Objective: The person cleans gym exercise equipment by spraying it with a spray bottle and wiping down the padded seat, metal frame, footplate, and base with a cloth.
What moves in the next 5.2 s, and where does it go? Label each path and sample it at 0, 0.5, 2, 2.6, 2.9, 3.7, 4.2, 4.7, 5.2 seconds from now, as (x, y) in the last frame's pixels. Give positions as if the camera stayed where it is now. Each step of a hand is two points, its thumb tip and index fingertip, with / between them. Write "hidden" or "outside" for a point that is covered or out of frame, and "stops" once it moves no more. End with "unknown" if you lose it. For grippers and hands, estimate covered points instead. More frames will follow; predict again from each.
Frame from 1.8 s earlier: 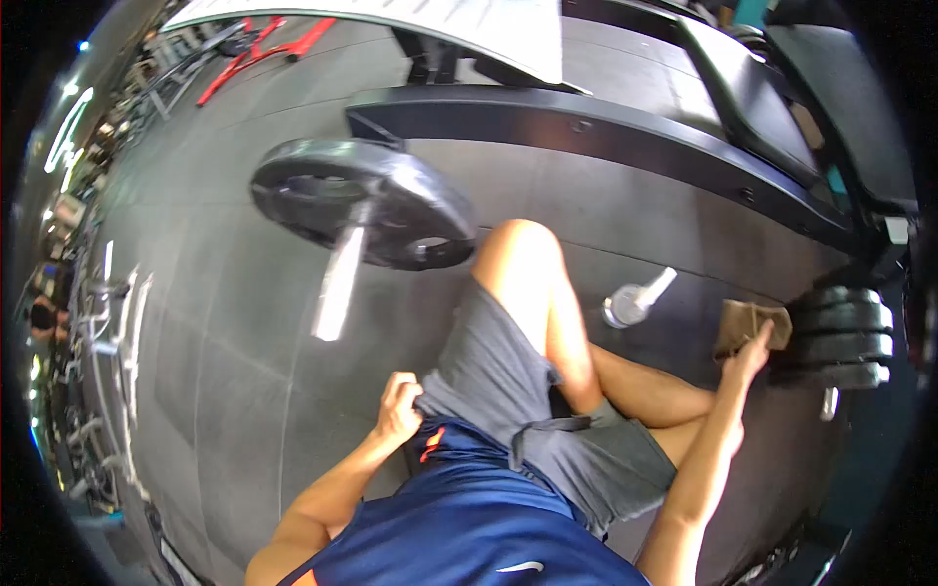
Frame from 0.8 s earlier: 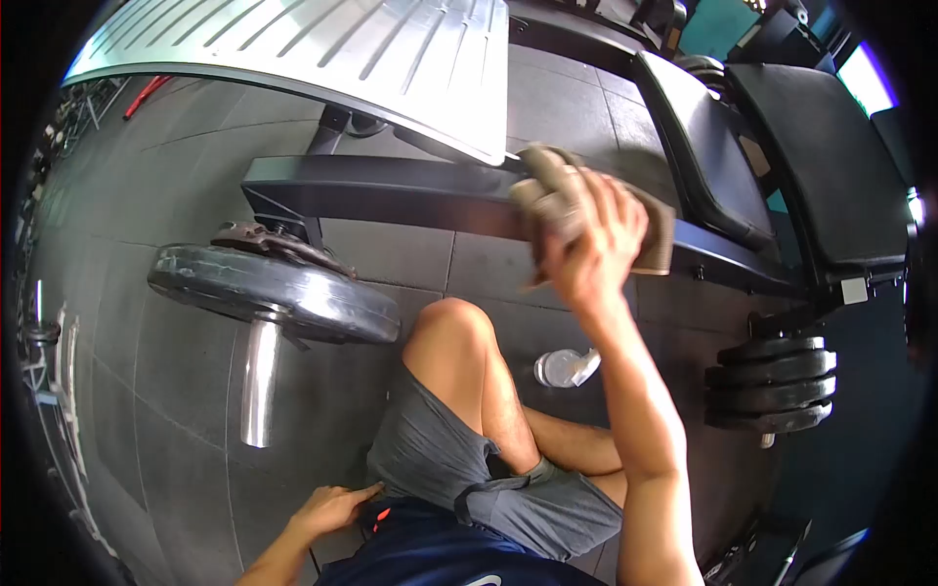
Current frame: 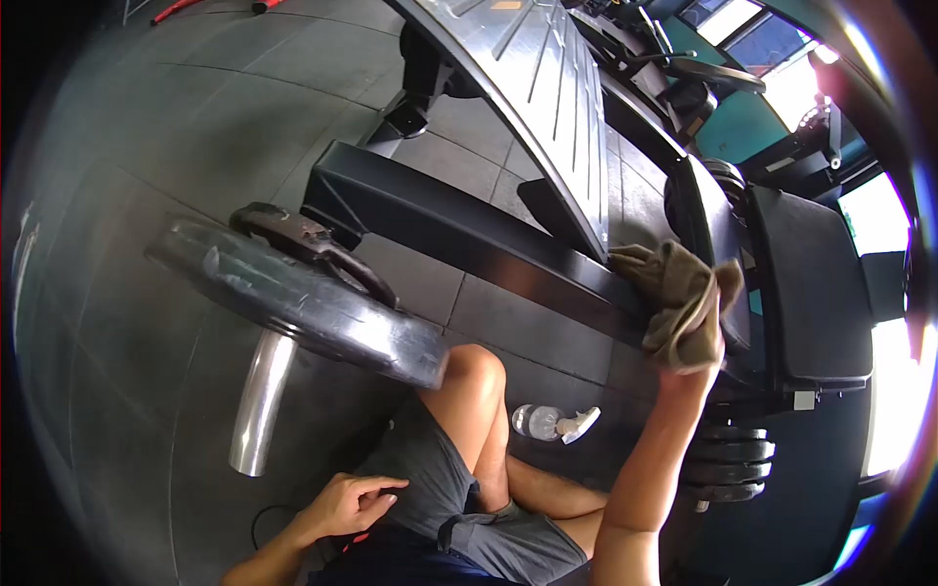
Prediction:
brown cleaning cloth: (679, 300) (645, 290) (435, 219) (664, 341) (708, 365) (716, 386) (727, 388) (687, 387) (677, 396)
left hand: (395, 501)/(406, 484) (398, 492)/(409, 477) (423, 496)/(435, 482) (482, 474)/(490, 464) (501, 459)/(503, 433) (546, 461)/(535, 440) (546, 451)/(538, 431) (515, 448)/(511, 423) (516, 448)/(514, 424)
right hand: (706, 293)/(694, 274) (643, 311)/(664, 271) (414, 274)/(381, 220) (630, 345)/(670, 314) (708, 369)/(735, 362) (721, 377)/(730, 381) (747, 386)/(744, 378) (710, 381)/(706, 363) (720, 374)/(711, 364)

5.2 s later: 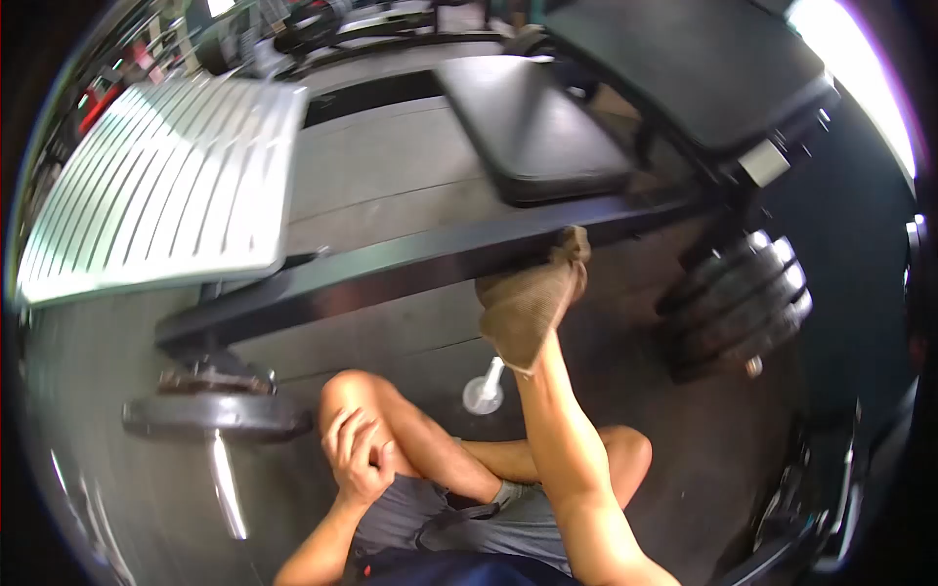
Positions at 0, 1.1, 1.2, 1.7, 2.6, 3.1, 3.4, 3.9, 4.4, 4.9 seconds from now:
brown cleaning cloth: (532, 297) (472, 263) (421, 216) (567, 250) (785, 428) (816, 266) (770, 188) (757, 191) (806, 140) (767, 189)
clear spray bottle with white trigger: (485, 391) (485, 391) (485, 391) (485, 391) (488, 386) (578, 436) (603, 493) (658, 331) (895, 321) hidden
left hand: (388, 445)/(374, 425) (390, 457)/(379, 464) (390, 454)/(381, 462) (393, 451)/(384, 458) (506, 389)/(500, 366) (609, 507)/(581, 437) (650, 530)/(663, 471) (716, 297)/(693, 291) (904, 237)/(873, 235) unknown
right hand: (570, 233)/(558, 230) (453, 238)/(459, 221) (415, 229)/(437, 208) (551, 268)/(569, 239) (800, 445)/(798, 414) (847, 250)/(828, 237) (800, 171)/(776, 166) (764, 176)/(756, 170) (804, 124)/(804, 134) (768, 183)/(760, 190)

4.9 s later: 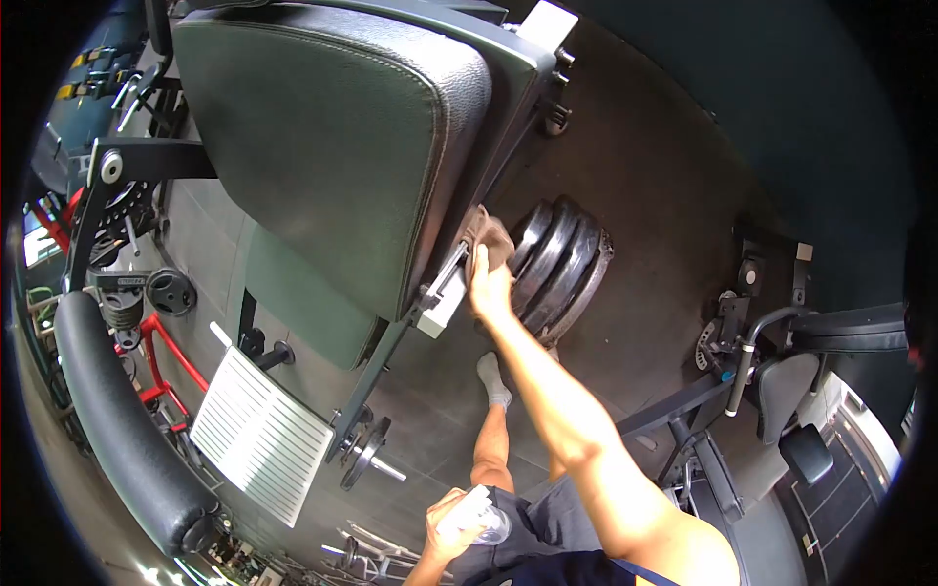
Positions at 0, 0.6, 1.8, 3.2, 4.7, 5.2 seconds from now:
brown cleaning cloth: (485, 239) (504, 235) (272, 508) (238, 462) (289, 515) (271, 473)
clear spray bottle with white trigger: (481, 519) (469, 528) (454, 574) (389, 559) (435, 565) (446, 563)
left hand: (493, 518)/(480, 501) (469, 527)/(463, 518) (442, 574)/(437, 571) (380, 555)/(378, 551) (424, 562)/(421, 559) (435, 560)/(433, 557)
right hand: (475, 254)/(478, 245) (483, 243)/(483, 245) (295, 524)/(279, 516) (250, 477)/(234, 468) (303, 519)/(286, 522) (279, 478)/(264, 469)

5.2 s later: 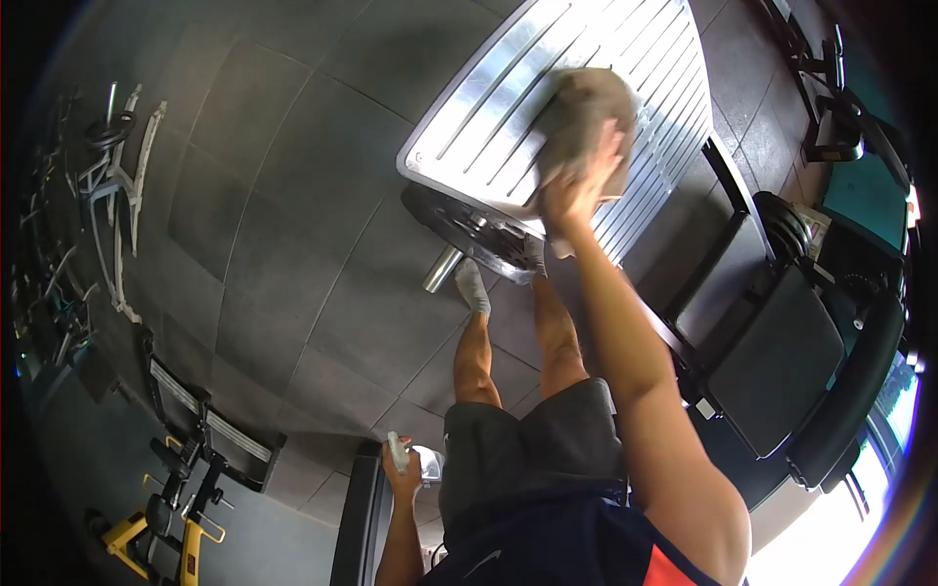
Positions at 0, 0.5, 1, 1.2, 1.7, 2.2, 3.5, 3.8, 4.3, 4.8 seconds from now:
brown cleaning cloth: (586, 139) (567, 201) (662, 117) (577, 229) (698, 128) (651, 218) (175, 469) (112, 475) hidden hidden
clear spray bottle with white trigger: (415, 461) (420, 439) (456, 409) (473, 391) (504, 374) (504, 379) (288, 538) (197, 520) hidden hidden
left hand: (411, 452)/(405, 441) (418, 432)/(417, 420) (455, 401)/(451, 387) (474, 385)/(470, 375) (504, 368)/(502, 356) (504, 372)/(503, 360) (280, 531)/(271, 524) (190, 513)/(173, 499) unknown
right hand: (558, 146)/(588, 116) (536, 215)/(566, 185) (637, 112)/(663, 98) (547, 241)/(573, 209) (695, 96)/(710, 95) (647, 211)/(649, 204) (184, 499)/(180, 444) (118, 498)/(124, 468) unknown

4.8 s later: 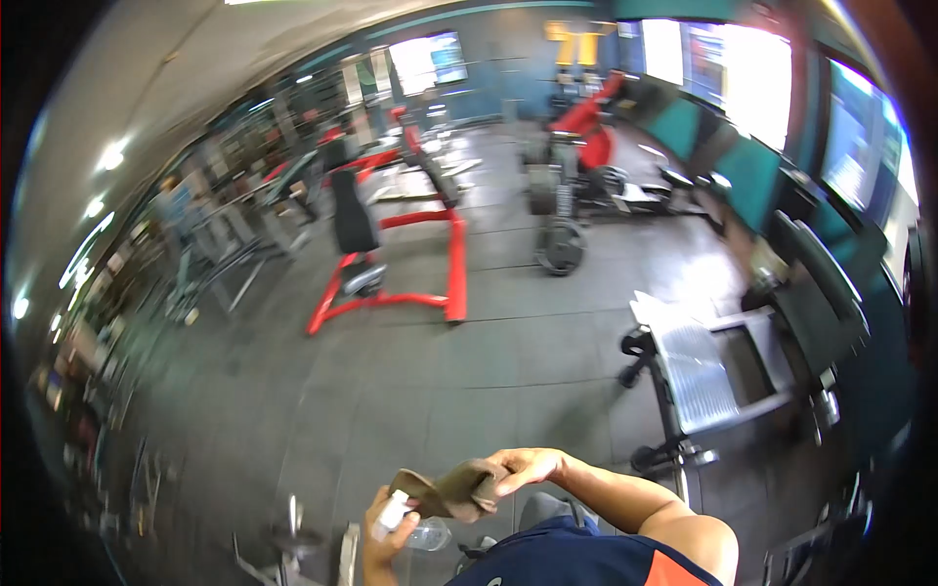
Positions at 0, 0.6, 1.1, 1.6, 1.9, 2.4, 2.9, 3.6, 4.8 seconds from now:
brown cleaning cloth: (447, 491) (539, 322) (653, 345) (630, 394) (643, 418) (643, 425) (644, 429) (685, 392) (688, 400)
clear spray bottle with white trigger: (415, 527) (510, 290) (601, 257) (602, 319) (618, 357) (642, 369) (668, 395) (616, 375) (607, 380)
left hand: (416, 516)/(416, 504) (532, 282)/(536, 274) (605, 255)/(613, 255) (604, 327)/(609, 327) (617, 361)/(620, 363) (650, 371)/(652, 371) (676, 398)/(678, 397) (623, 380)/(622, 379) (614, 388)/(613, 386)
right hand: (495, 484)/(470, 484) (558, 301)/(530, 307) (665, 350)/(648, 349) (641, 412)/(644, 407) (637, 434)/(650, 429) (639, 437)/(652, 432) (638, 440)/(651, 436) (674, 406)/(690, 399) (688, 413)/(703, 407)

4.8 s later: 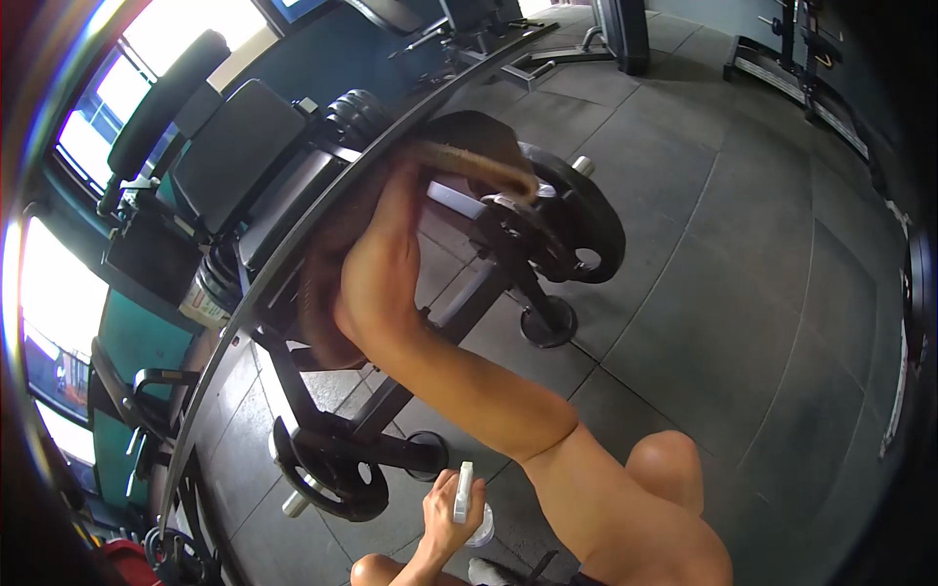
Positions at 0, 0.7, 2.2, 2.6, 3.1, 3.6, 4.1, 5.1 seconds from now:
brown cleaning cloth: (396, 198) (463, 134) (302, 350) (271, 437) (252, 435) (238, 433) (227, 432) (381, 353)
clear spray bottle with white trigger: (472, 513) (466, 511) (285, 519) (275, 492) (299, 550) (309, 541) (333, 568) (337, 557)
left hand: (481, 483)/(476, 487) (474, 481)/(470, 483) (278, 506)/(274, 507) (269, 480)/(263, 481) (291, 527)/(295, 530) (302, 518)/(305, 521) (317, 536)/(306, 526) (319, 524)/(323, 526)
right hand: (436, 143)/(398, 136) (461, 125)/(427, 112) (267, 268)/(243, 256) (257, 428)/(245, 388) (234, 362)/(237, 337) (249, 362)/(252, 341) (253, 422)/(255, 402) (339, 367)/(340, 349)

